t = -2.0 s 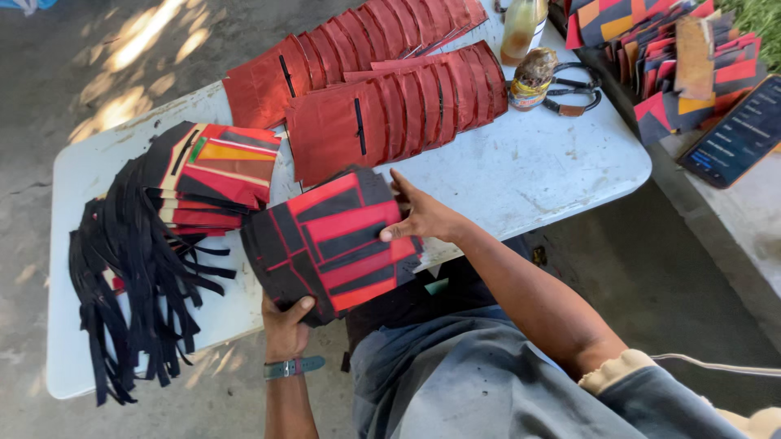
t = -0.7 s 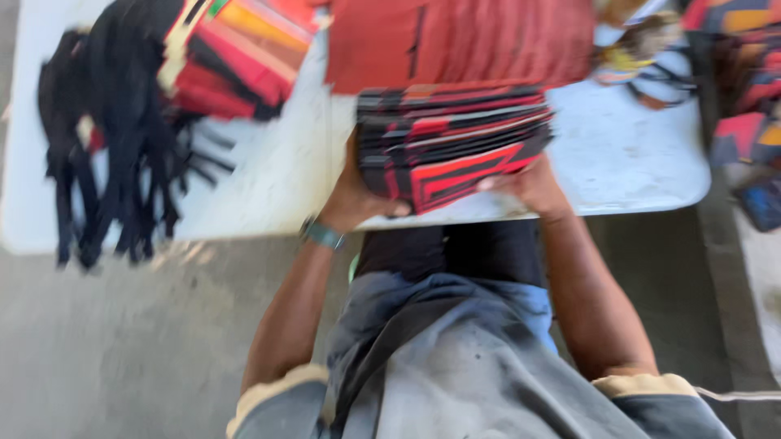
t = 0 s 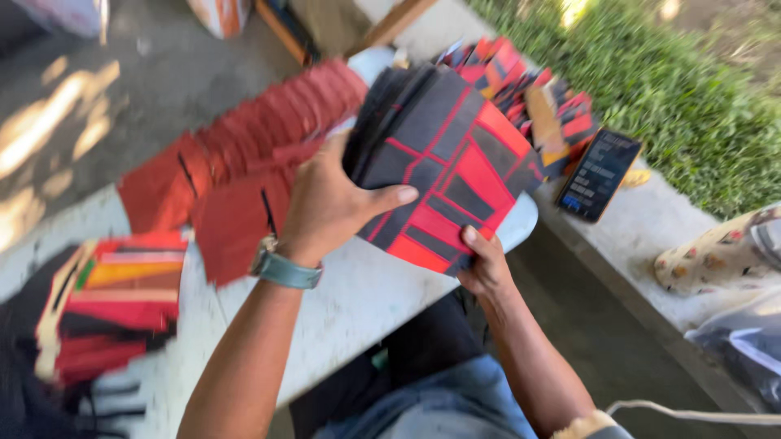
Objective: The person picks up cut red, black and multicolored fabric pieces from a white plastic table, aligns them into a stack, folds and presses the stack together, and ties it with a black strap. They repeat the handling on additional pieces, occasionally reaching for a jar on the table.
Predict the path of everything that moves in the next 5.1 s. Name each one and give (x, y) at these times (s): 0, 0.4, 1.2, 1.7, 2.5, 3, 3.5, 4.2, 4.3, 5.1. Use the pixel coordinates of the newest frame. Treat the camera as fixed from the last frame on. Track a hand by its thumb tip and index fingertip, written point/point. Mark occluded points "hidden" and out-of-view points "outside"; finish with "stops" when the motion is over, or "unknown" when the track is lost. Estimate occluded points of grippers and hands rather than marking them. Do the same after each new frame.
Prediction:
stack of red and black patchwork panels: (442, 168) (548, 81) (503, 78) (510, 84) (510, 99) (478, 106) hidden hidden hidden hidden
multicolored zipper panel with black strap: (116, 287) (116, 287) (116, 287) (116, 287) (116, 287) (116, 287) (116, 287) (146, 278) (156, 284) (144, 281)
left hand: (407, 195)/(365, 132) (404, 111)/(375, 47) (372, 262)/(378, 234) (363, 274)/(370, 255) (350, 307)/(352, 291) (348, 338)/(334, 322) (138, 366)/(102, 370) (100, 290)/(37, 293) (113, 301)/(52, 303) (187, 337)/(123, 297)
right hand: (465, 229)/(452, 199) (569, 122)/(535, 100) (514, 87)/(500, 92) (522, 97)/(508, 99) (558, 135)/(546, 136) (441, 192)/(466, 185) (436, 186)/(433, 184) (408, 236)/(413, 213) (406, 243)/(407, 220) (304, 320)/(290, 289)

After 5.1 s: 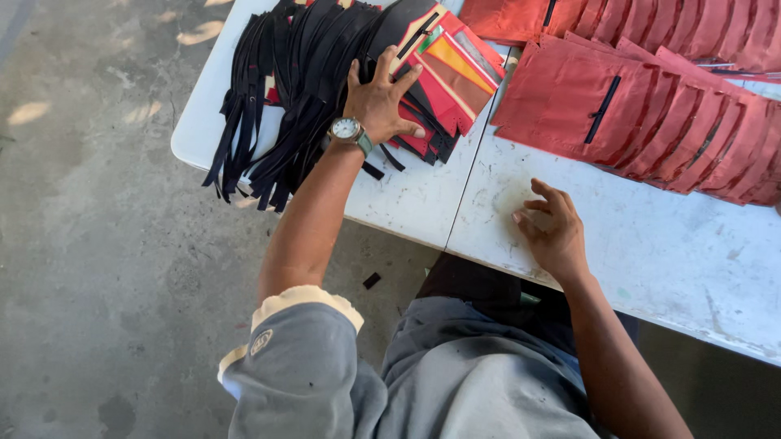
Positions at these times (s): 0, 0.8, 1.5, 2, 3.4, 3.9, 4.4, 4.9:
pile of multicolored panels with black straps: (336, 91) (336, 91) (336, 91) (336, 91) (335, 88) (333, 110) (335, 133) (322, 136)
multicolored zipper panel with black strap: (443, 63) (444, 53) (455, 22) (584, 263) (441, 78) (425, 115) (431, 158) (428, 170)
left hand: (422, 136)/(420, 61) (425, 39)/outside (421, 38)/outside (521, 256)/(515, 221) outside (349, 41)/(335, 31) (344, 78)/(334, 65) (390, 146)/(368, 95)
right hand: (518, 217)/(536, 182) (520, 221)/(532, 193) (536, 201)/(564, 170) (604, 235)/(611, 203) (429, 164)/(428, 101) (426, 198)/(417, 140) (429, 236)/(417, 180) (464, 188)/(498, 131)

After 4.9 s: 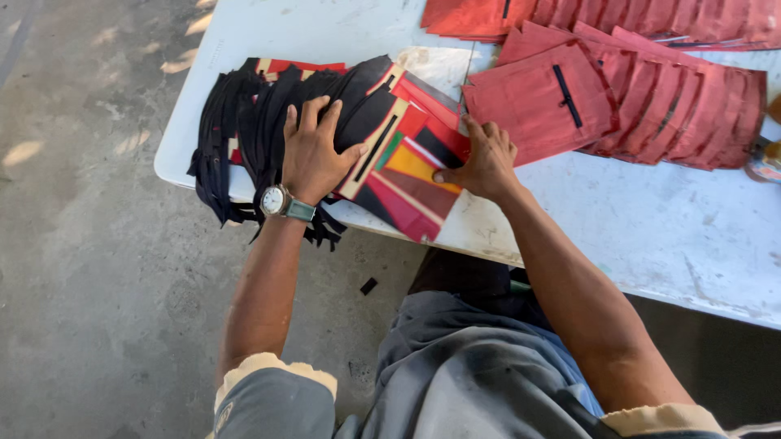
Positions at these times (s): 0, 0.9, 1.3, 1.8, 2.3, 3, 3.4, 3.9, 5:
multicolored zipper panel with black strap: (400, 165) (507, 247) (486, 200) (482, 206) (475, 204) stops
red and black panel with red lining: (539, 104) (539, 104) (539, 104) (531, 87) (504, 7) (564, 107) (613, 170) (667, 223) (576, 154)
left hand: (365, 147)/(338, 100) (430, 259)/(430, 242) (425, 197)/(390, 157) (539, 135)/(550, 82) (455, 66)/(472, 23) (493, 148)/(510, 106) (527, 205)/(562, 157) (574, 240)/(650, 219) (493, 163)/(522, 112)
right hand: (444, 183)/(472, 123) (617, 214)/(622, 190) (590, 193)/(586, 177) (519, 175)/(520, 143) (525, 190)/(534, 161) (628, 182)/(638, 157) outside (412, 271)/(456, 104) outside

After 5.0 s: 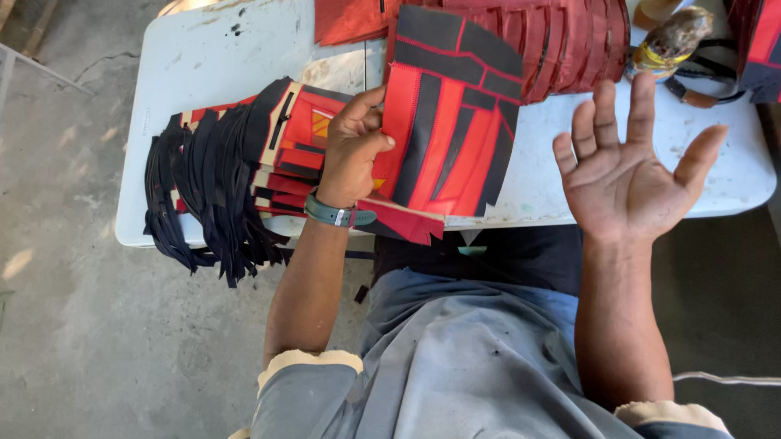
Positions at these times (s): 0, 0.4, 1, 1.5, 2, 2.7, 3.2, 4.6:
red and black panel with red lining: (449, 112) (379, 44) outside (415, 64) (413, 62) (406, 73) stops
red and black panel with red lining: hidden hidden hidden hidden hidden outside outside (627, 227)
left hand: (389, 141)/(395, 89) (323, 79)/(325, 53) (324, 18)/outside (396, 102)/(405, 93) (413, 112)/(419, 85) outside outside (541, 222)/(553, 221)
right hand: (725, 131)/(647, 91) (703, 157)/(642, 137) (606, 109)/(569, 97) (647, 128)/(608, 118) (584, 163)/(588, 169) (531, 199)/(535, 188) (539, 193)/(540, 185) (679, 229)/(656, 157)

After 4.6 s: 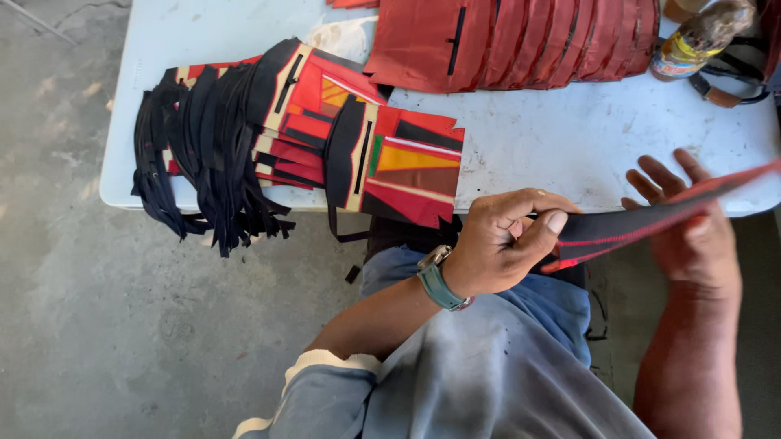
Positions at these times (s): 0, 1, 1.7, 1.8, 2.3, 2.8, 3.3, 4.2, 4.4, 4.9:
multicolored zipper panel with black strap: (397, 165) (391, 165) (598, 205) (598, 204) (627, 192) (636, 191) (633, 191) (624, 188) stops
red and black panel with red lining: (653, 219) (648, 233) (635, 291) (625, 291) (623, 292) (592, 314) (595, 312) (576, 311) stops
left hand: (561, 210)/(574, 209) (352, 185)/(331, 171) (526, 260)/(516, 212) (521, 252)/(517, 229) (539, 229)/(541, 236) (544, 232)/(545, 239) (543, 234)/(542, 240) (528, 234)/(529, 233) stops
right hand: (693, 227)/(673, 153) (708, 242)/(730, 239) (681, 252)/(680, 231) (670, 247)/(667, 229) (657, 243)/(653, 231) (600, 257)/(595, 254) (602, 259)/(599, 259) (557, 245)/(560, 242) stops

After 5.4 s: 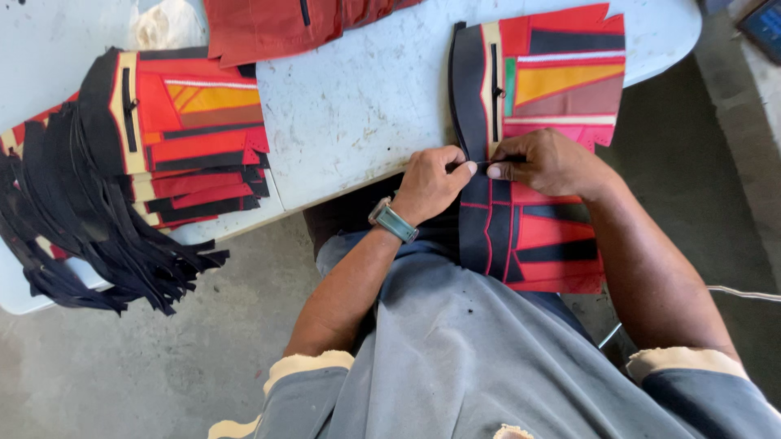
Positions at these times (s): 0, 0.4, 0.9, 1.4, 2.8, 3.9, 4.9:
multicolored zipper panel with black strap: (537, 83) (539, 77) (562, 53) (562, 42) (535, 72) (545, 64) (547, 48)
red and black panel with red lining: (531, 228) (532, 221) (522, 198) (519, 167) (514, 216) (516, 200) (509, 184)
left hand: (473, 164)/(463, 167) (475, 155)/(464, 165) (472, 114)/(461, 123) (475, 102)/(465, 115) (425, 175)/(438, 166) (425, 187)/(436, 175) (415, 198)/(430, 190)
right hand: (492, 172)/(495, 166) (494, 166)/(493, 161) (489, 131)/(491, 123) (605, 173)/(582, 147) (548, 215)/(544, 190) (553, 204)/(548, 180) (548, 186)/(549, 162)

